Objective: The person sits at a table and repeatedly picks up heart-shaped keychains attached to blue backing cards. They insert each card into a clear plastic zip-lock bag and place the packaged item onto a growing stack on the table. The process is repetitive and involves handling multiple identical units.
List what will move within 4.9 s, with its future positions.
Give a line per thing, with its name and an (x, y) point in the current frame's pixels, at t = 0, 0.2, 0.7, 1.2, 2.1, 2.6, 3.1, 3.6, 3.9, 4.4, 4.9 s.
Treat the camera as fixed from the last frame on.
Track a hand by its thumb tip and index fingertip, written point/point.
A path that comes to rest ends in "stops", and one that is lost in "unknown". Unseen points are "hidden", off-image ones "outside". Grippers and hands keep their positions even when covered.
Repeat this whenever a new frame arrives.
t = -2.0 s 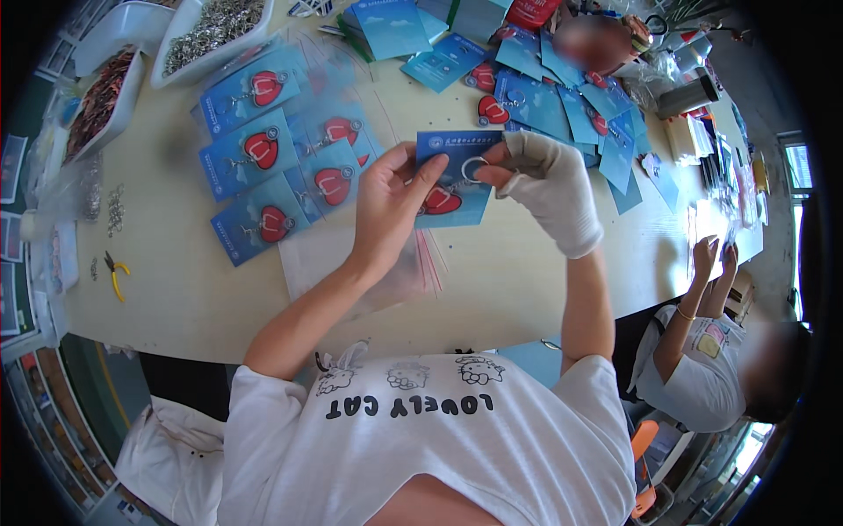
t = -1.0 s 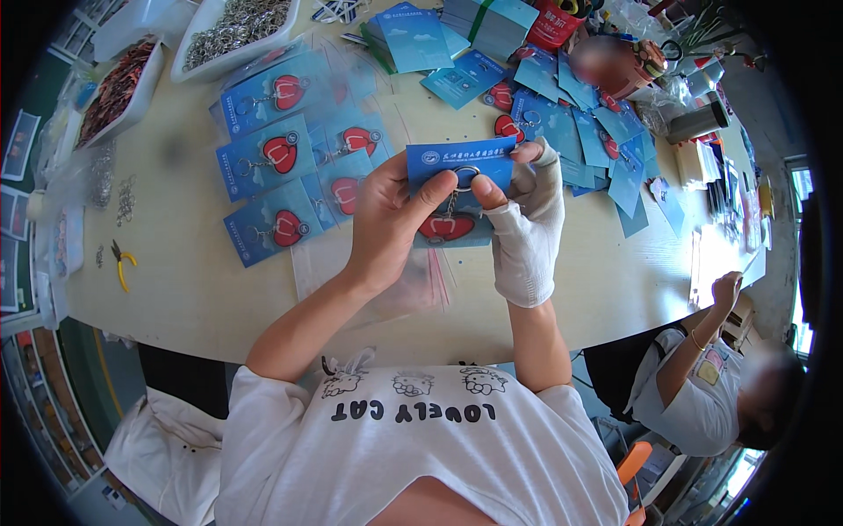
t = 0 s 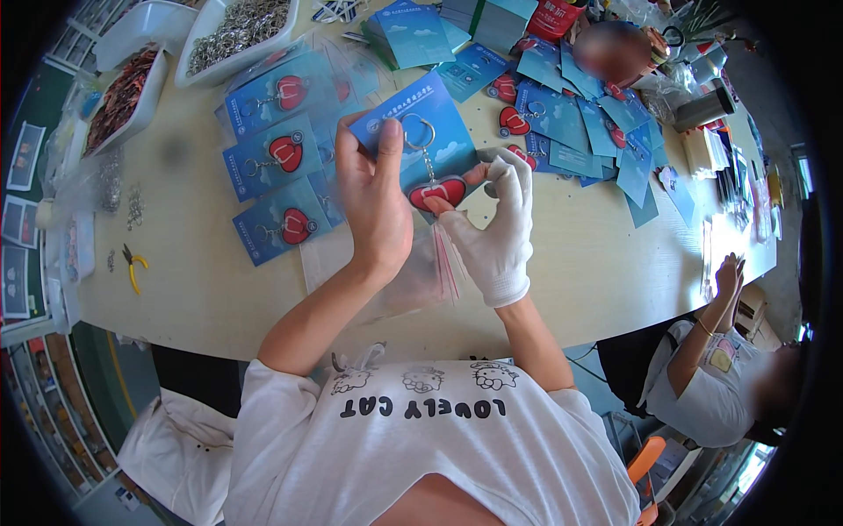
blue card with heart keychain: (421, 145) (417, 143) (423, 151) (502, 182) (512, 196) (498, 231) (442, 248) (410, 275) (299, 153) (292, 203) (292, 203)
blue card with heart keychain: (539, 110) (539, 110) (539, 110) (539, 110) (539, 110) (539, 110) (539, 110) (539, 110) (539, 110) (547, 106) (515, 52)
clear plastic bag: hidden hidden hidden (389, 272) (390, 268) (385, 280) (412, 265) (400, 278) (301, 154) (298, 201) (298, 201)
left hand: (387, 122)/(388, 116) (374, 118)/(376, 116) (381, 131)/(375, 126) (407, 268)/(403, 227) (413, 245)/(412, 243) (436, 246)/(432, 242) (436, 239)/(432, 233) (432, 259)/(424, 247) (295, 141)/(292, 115) (467, 95)/(475, 107) (505, 47)/(501, 55)
right hand: (441, 208)/(478, 181) (468, 203)/(477, 193) (464, 187)/(455, 181) (536, 211)/(531, 202) (560, 207)/(551, 185) (547, 218)/(535, 200) (499, 232)/(496, 220) (500, 252)/(495, 240) (577, 154)/(590, 130) (553, 135)/(560, 111) (514, 132)/(521, 107)

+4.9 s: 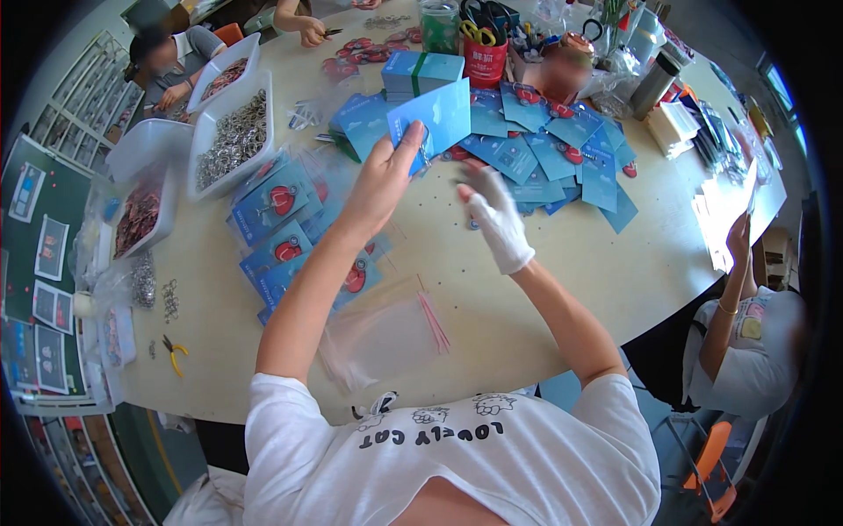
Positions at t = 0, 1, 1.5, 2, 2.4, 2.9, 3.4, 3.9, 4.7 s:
blue card with heart keychain: (431, 124) (466, 227) (472, 243) (471, 240) (446, 251) (451, 277) (403, 310) (335, 303) (294, 281)
clear plastic bag: (382, 335) (382, 335) (382, 340) (372, 338) (369, 336) (360, 342) (382, 330) (331, 306) (298, 279)
left hand: (416, 125)/(424, 128) (406, 331)/(388, 299) (389, 326)/(384, 317) (384, 317)/(386, 302) (395, 309)/(396, 304) (404, 301)/(404, 297) (415, 299)/(413, 287) (358, 288)/(356, 269) (439, 213)/(450, 212)
right hand: (457, 190)/(462, 164) (511, 234)/(503, 230) (510, 255)/(512, 238) (512, 253)/(514, 233) (495, 248)/(494, 226) (511, 262)/(498, 232) (469, 287)/(457, 271) (473, 287)/(466, 264) (495, 226)/(485, 202)

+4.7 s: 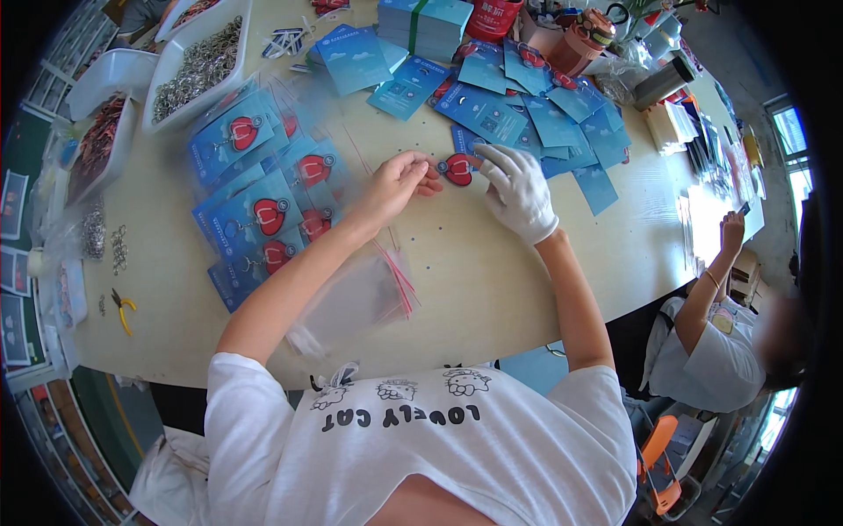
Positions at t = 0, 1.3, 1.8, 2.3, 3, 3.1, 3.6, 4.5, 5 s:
blue card with heart keychain: (477, 155) (471, 190) (471, 216) (472, 221) (423, 231) (427, 237) (374, 271) (242, 208) (242, 208)
blue card with heart keychain: (481, 114) (481, 114) (481, 114) (481, 114) (481, 114) (481, 114) (481, 114) (489, 102) (440, 121)
clear plastic bag: (350, 302) (350, 302) (350, 302) (342, 307) (342, 308) (340, 310) (351, 291) (246, 205) (246, 205)
left hand: (423, 162)/(435, 163) (424, 223)/(439, 195) (369, 295)/(349, 257) (357, 279)/(344, 269) (373, 273)/(367, 269) (382, 273)/(376, 267) (388, 268)/(387, 254) (362, 136)/(363, 93) (439, 87)/(433, 84)
right hand: (483, 185)/(477, 158) (501, 184)/(519, 173) (505, 222)/(506, 208) (505, 227)/(505, 213) (474, 216)/(463, 194) (476, 221)/(464, 199) (430, 248)/(428, 237) (506, 127)/(506, 105) (484, 142)/(456, 126)

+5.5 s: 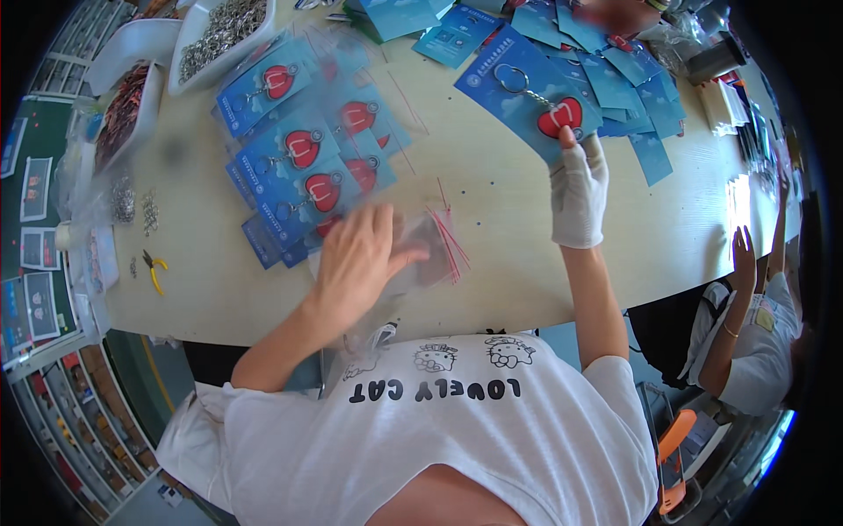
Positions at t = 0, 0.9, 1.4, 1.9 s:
blue card with heart keychain: (529, 95) (480, 192) (489, 202) (447, 236)
clear plastic bag: (393, 260) (386, 263) (384, 268) (416, 257)
left hand: (415, 241)/(393, 206) (407, 239)/(402, 236) (418, 234)/(417, 227) (444, 233)/(440, 222)
right hand: (563, 128)/(557, 117) (532, 174)/(523, 153) (536, 184)/(519, 157) (496, 211)/(487, 194)

